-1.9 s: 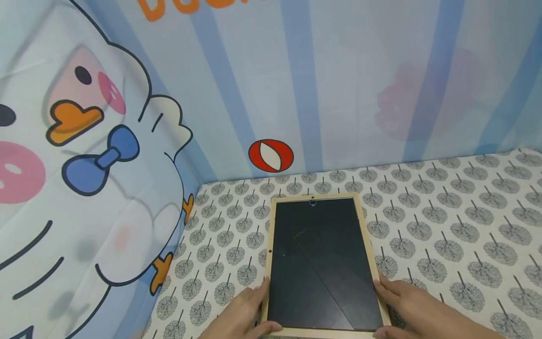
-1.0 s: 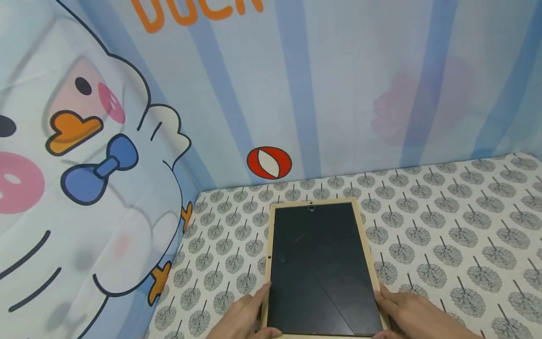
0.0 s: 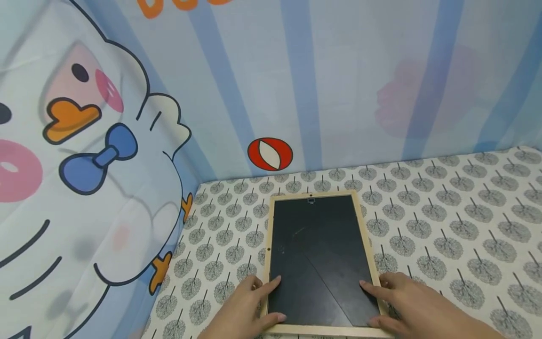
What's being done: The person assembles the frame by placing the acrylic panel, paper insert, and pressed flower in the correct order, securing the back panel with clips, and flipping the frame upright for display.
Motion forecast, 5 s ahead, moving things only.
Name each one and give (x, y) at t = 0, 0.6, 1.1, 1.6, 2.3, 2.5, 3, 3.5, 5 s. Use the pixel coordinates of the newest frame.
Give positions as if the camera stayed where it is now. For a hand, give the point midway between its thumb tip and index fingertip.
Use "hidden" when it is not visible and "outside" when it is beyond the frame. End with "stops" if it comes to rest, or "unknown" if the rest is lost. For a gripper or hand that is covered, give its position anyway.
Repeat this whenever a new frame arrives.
left hand: (284, 287) (284, 287) (276, 260) (271, 228) (275, 227) unknown
right hand: (356, 293) (355, 294) (344, 274) (342, 245) (342, 247) unknown

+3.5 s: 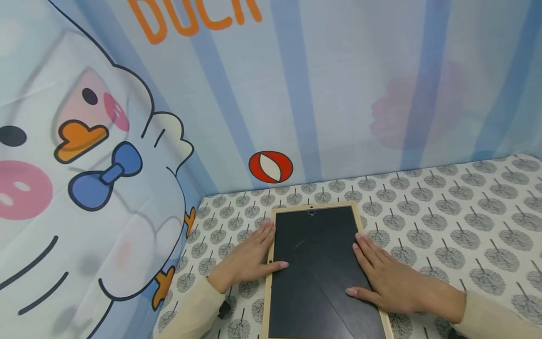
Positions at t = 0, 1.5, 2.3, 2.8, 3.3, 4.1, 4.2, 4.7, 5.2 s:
left hand: (280, 238) (283, 239) (283, 235) (282, 235) (283, 236) (276, 272) (276, 276) (279, 297) (278, 296)

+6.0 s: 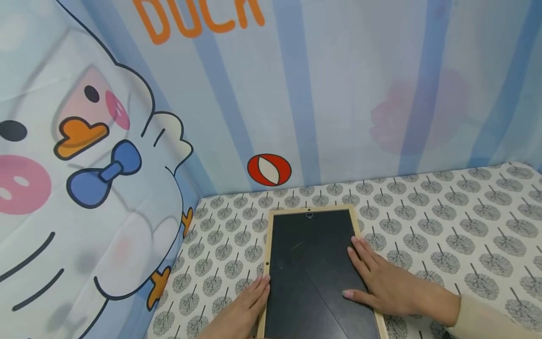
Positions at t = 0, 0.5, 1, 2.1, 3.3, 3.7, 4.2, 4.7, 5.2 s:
left hand: (274, 299) (274, 298) (276, 301) (277, 297) (279, 299) (280, 303) (279, 298) (281, 285) (280, 285)

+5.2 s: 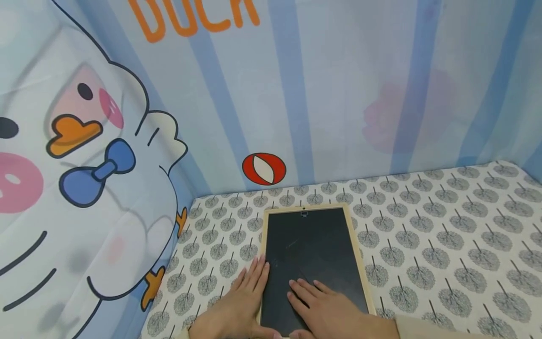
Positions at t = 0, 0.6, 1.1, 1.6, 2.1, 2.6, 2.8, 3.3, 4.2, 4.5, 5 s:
left hand: (276, 283) (276, 284) (275, 285) (274, 284) (275, 284) (275, 284) (276, 284) (275, 264) stops
right hand: (286, 303) (285, 303) (279, 298) (279, 300) (278, 301) (321, 268) (336, 249) (339, 237) stops

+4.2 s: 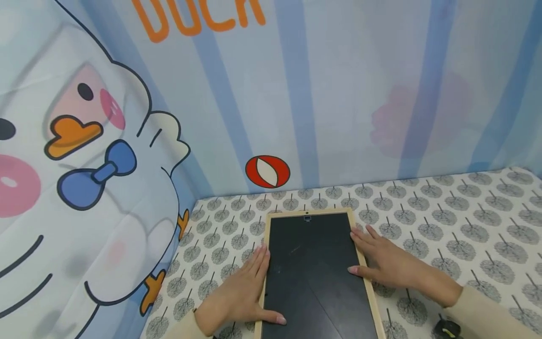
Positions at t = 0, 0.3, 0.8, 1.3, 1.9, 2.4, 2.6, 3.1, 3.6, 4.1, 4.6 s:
right hand: (342, 243) (339, 244) (341, 245) (339, 248) (356, 289) (362, 299) (361, 299) (359, 301) stops

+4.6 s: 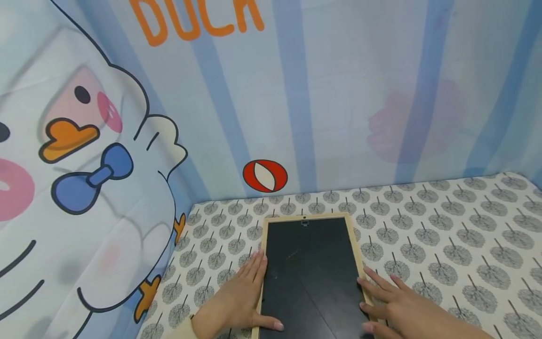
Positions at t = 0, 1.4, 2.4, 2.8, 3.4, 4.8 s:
wooden picture frame with black back: (313, 282) (313, 282) (314, 247) (314, 224) (316, 209) (317, 209)
right hand: (354, 306) (353, 242) (355, 217) (363, 196) (364, 189) (337, 238)

